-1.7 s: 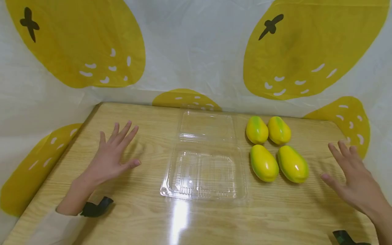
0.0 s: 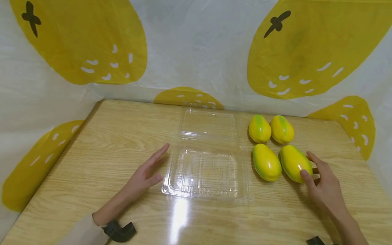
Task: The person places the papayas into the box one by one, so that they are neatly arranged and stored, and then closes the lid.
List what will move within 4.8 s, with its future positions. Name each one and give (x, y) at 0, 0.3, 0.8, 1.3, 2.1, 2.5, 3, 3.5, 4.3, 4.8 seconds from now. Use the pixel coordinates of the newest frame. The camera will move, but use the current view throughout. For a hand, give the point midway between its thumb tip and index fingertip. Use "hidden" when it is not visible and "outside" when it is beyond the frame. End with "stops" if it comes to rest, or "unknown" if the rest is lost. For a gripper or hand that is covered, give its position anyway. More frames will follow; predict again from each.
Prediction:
yellow-green papaya: (296, 164) (296, 164) (296, 164) (297, 165) (300, 163) (302, 155) (282, 143) (272, 137) (254, 131) (240, 130)
left hand: (168, 162) (172, 165) (174, 168) stops
right hand: (310, 161) (308, 162) (307, 162) (309, 162) (311, 163) (314, 157) (295, 147) (284, 141) (265, 135) (250, 134)

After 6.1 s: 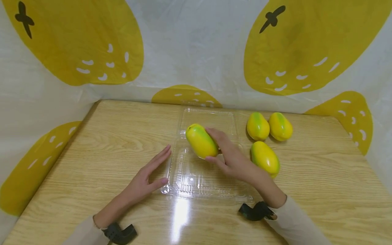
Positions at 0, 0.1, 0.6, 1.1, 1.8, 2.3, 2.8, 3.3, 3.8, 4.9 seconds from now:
yellow-green papaya: (202, 142) (200, 143) (196, 147) (194, 149) (190, 148) stops
right hand: (210, 145) (208, 146) (204, 150) (201, 150) (196, 149) (197, 150) (197, 150) (198, 150) (206, 147) (251, 144)

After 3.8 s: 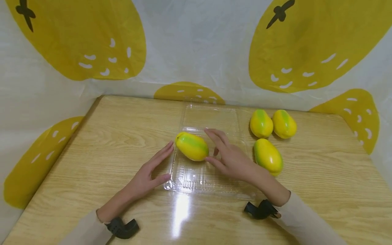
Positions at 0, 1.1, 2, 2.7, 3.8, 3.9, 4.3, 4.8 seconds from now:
right hand: (209, 145) (255, 142) (284, 145) (285, 148) (282, 149) stops

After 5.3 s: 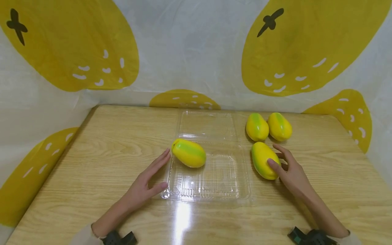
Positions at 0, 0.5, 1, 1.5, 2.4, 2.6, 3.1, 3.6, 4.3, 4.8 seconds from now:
yellow-green papaya: (266, 161) (267, 161) (267, 159) (266, 157) (266, 152) (265, 149) (256, 144) (247, 140) (233, 143) (228, 145)
right hand: (277, 152) (276, 153) (276, 154) (275, 153) (275, 148) (275, 146) (266, 142) (257, 139) (243, 145) (236, 147)

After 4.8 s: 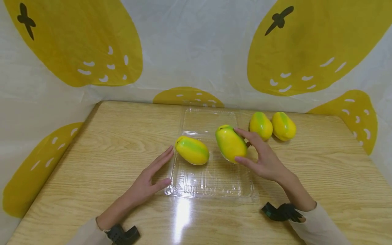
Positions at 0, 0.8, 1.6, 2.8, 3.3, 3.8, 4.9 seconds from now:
yellow-green papaya: (232, 144) (227, 149) (226, 152) stops
right hand: (240, 146) (234, 151) (232, 155) (231, 156) (231, 156) (231, 156) (261, 137)

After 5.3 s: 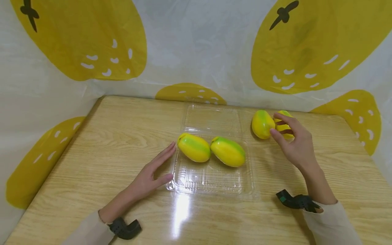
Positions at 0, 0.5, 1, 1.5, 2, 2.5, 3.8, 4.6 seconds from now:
yellow-green papaya: (284, 125) (284, 125) (284, 125) (284, 125) (284, 125) (285, 124) (285, 125) (292, 120)
right hand: (278, 124) (297, 117) (306, 118) (304, 120) (301, 121) (297, 122) (297, 122) (304, 119)

